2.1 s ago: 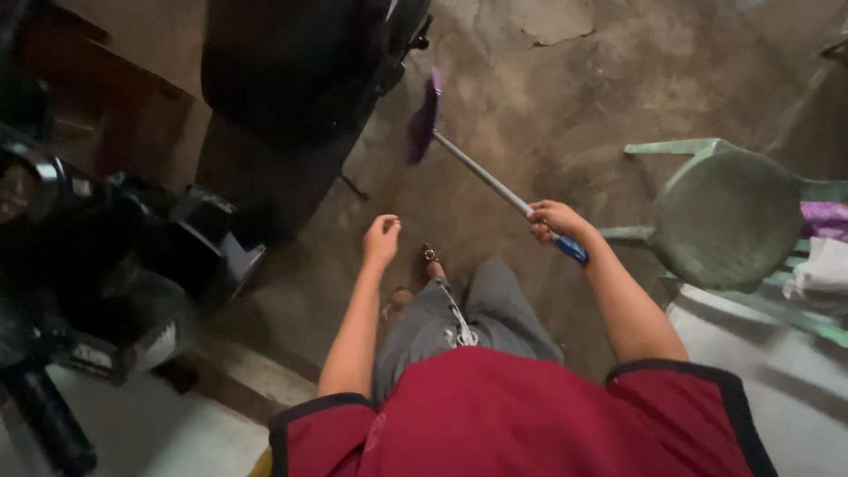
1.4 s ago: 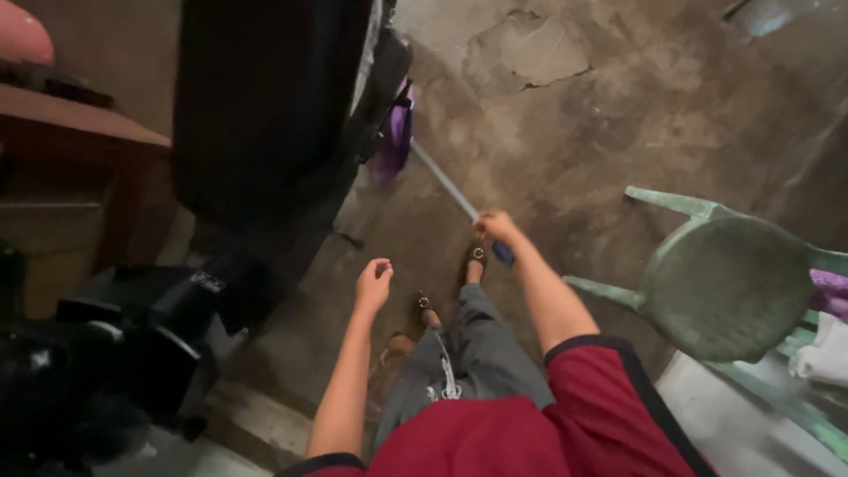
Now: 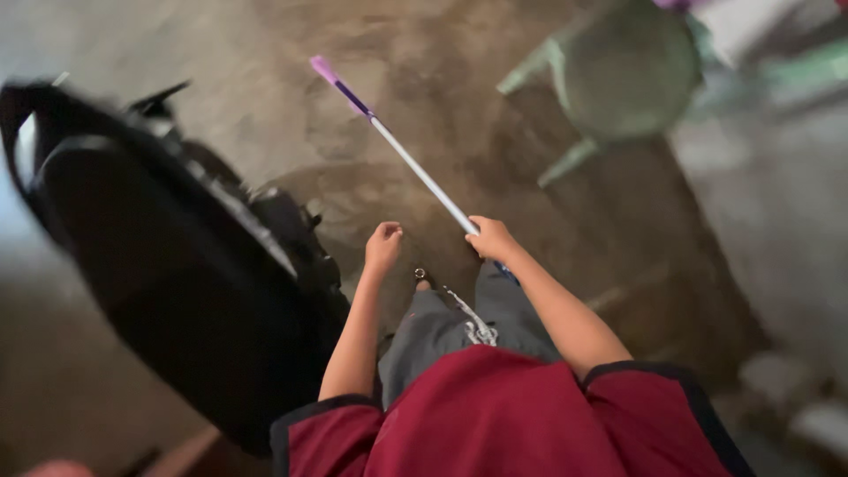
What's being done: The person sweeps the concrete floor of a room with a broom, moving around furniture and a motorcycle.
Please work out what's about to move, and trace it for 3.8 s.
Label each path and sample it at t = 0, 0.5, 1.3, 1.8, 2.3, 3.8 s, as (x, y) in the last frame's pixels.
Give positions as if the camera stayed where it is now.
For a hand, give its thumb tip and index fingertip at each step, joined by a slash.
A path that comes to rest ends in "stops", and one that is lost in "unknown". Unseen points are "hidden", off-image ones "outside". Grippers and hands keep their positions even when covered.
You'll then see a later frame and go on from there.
purple broom with gray handle: (411, 163) (544, 188) (563, 152) (492, 195) (507, 207) (413, 227)
left hand: (399, 231)/(396, 225) (466, 239)/(466, 232) (450, 242)/(449, 236) (441, 245)/(441, 239) (418, 248)/(419, 240) (302, 285)/(281, 262)
right hand: (468, 238)/(469, 220) (530, 272)/(539, 256) (539, 182)/(547, 178) (479, 254)/(492, 238) (490, 266)/(497, 258) (398, 283)/(405, 270)

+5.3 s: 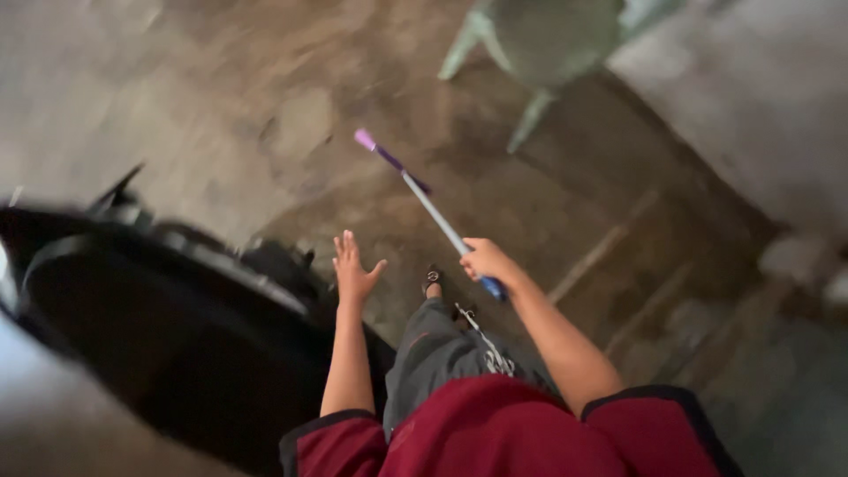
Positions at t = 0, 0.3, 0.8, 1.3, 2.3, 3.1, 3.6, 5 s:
purple broom with gray handle: (428, 205) (531, 219) (631, 187) (616, 116) (661, 186) (610, 226) (467, 221) (389, 172)
left hand: (386, 264)/(349, 231) (448, 223)/(431, 181) (538, 219)/(527, 178) (562, 228)/(544, 189) (561, 247)/(538, 213) (520, 265)/(494, 237) (463, 297)/(435, 273) (412, 229)/(379, 217)
right hand: (462, 261)/(460, 240) (549, 280)/(547, 263) (625, 257)/(634, 240) (636, 169)/(628, 155) (689, 251)/(684, 237) (622, 282)/(625, 286) (503, 276)/(499, 267) (449, 215)/(439, 204)

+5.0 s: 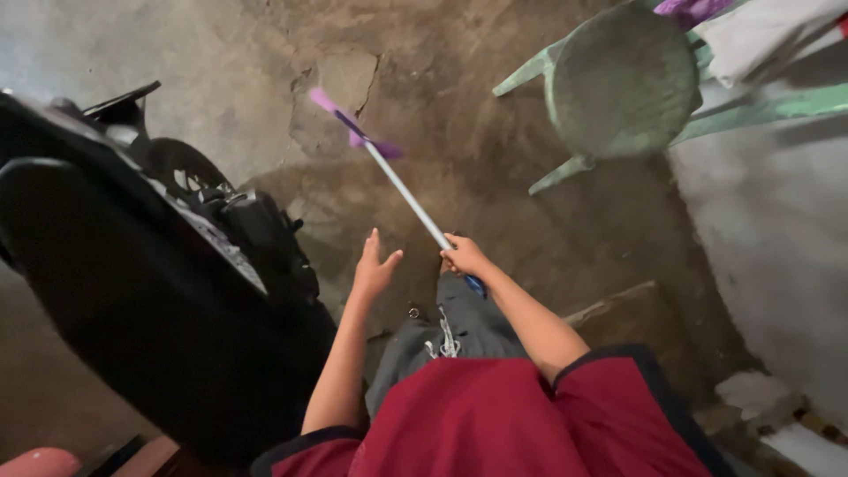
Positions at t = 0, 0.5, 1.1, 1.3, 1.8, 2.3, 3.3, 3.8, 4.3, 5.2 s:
purple broom with gray handle: (400, 187) (463, 144) (486, 52) (451, 53) outside (493, 11) (417, 6) outside outside outside
left hand: (399, 254)/(373, 229) (421, 220)/(393, 193) (432, 126)/(409, 99) (422, 94)/(400, 65) (432, 66)/(416, 38) (444, 47)/(427, 14) (423, 43)/(402, 12) (398, 51)/(376, 23) (392, 29)/outside outside
right hand: (441, 251)/(436, 236) (475, 212)/(476, 199) (499, 133)/(507, 115) (465, 119)/(469, 109) (526, 75)/(539, 62) (472, 76)/(483, 73) (447, 68)/(444, 57) (483, 54)/(492, 49) (457, 44)/(453, 31) outside

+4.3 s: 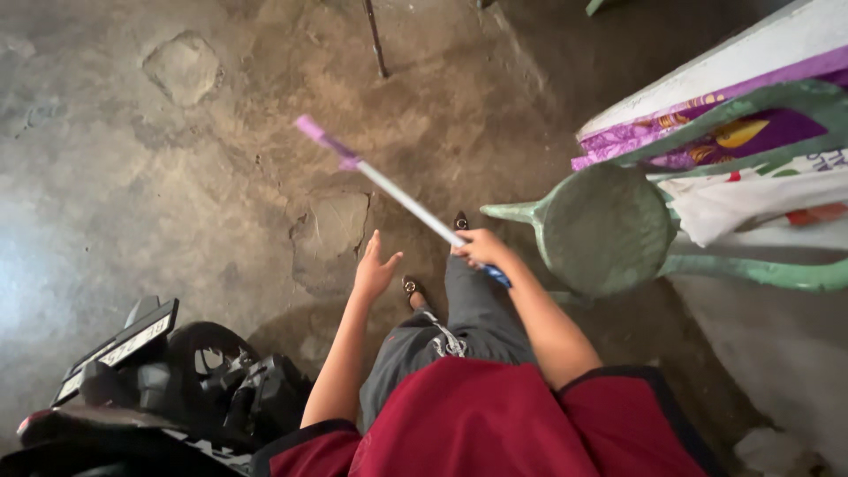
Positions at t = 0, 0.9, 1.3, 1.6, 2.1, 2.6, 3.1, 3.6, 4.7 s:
purple broom with gray handle: (400, 197) (401, 134) (350, 48) outside outside outside outside outside outside
metal walker with black grips: (378, 37) (378, 37) (378, 37) (378, 37) outside outside outside outside outside
left hand: (400, 256)/(374, 229) (425, 183)/(397, 148) (412, 71)/(414, 40) outside outside outside outside outside outside
right hand: (458, 252)/(451, 234) (431, 174)/(428, 173) (410, 82)/(408, 91) outside outside outside outside outside outside

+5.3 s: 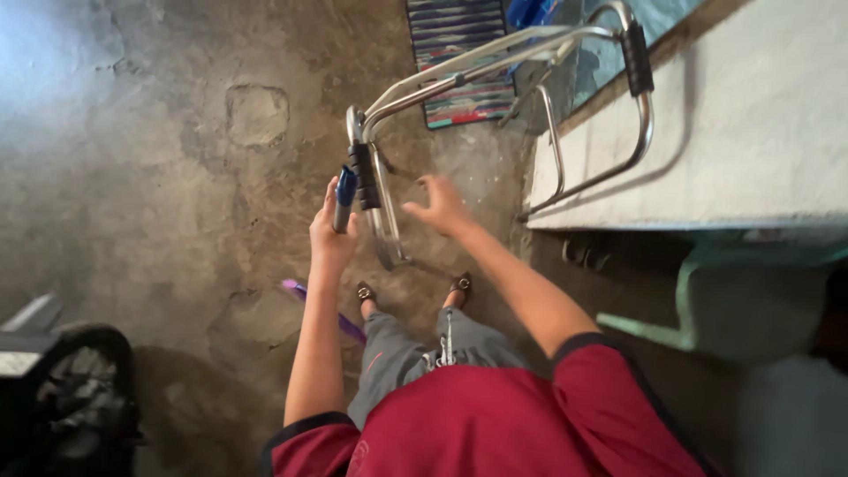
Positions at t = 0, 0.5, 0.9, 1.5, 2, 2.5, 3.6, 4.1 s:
purple broom with gray handle: (333, 265) (299, 276) (288, 276) (315, 301) (315, 319) (318, 271) (372, 194) (342, 163)
metal walker with black grips: (490, 106) (489, 124) (478, 152) (496, 196) (485, 195) (469, 184) stops
left hand: (352, 217)/(331, 178) (324, 234)/(322, 207) (325, 245)/(329, 208) (351, 276)/(364, 241) (343, 303)/(361, 269) (366, 297)/(382, 285) (262, 218)/(256, 178) (261, 215)/(246, 183)
right hand: (408, 206)/(421, 178) (389, 202)/(377, 211) (381, 227)/(396, 224) (439, 287)/(457, 285) (430, 299)/(445, 296) (373, 317)/(372, 315) (337, 227)/(354, 210) (339, 236)/(358, 217)

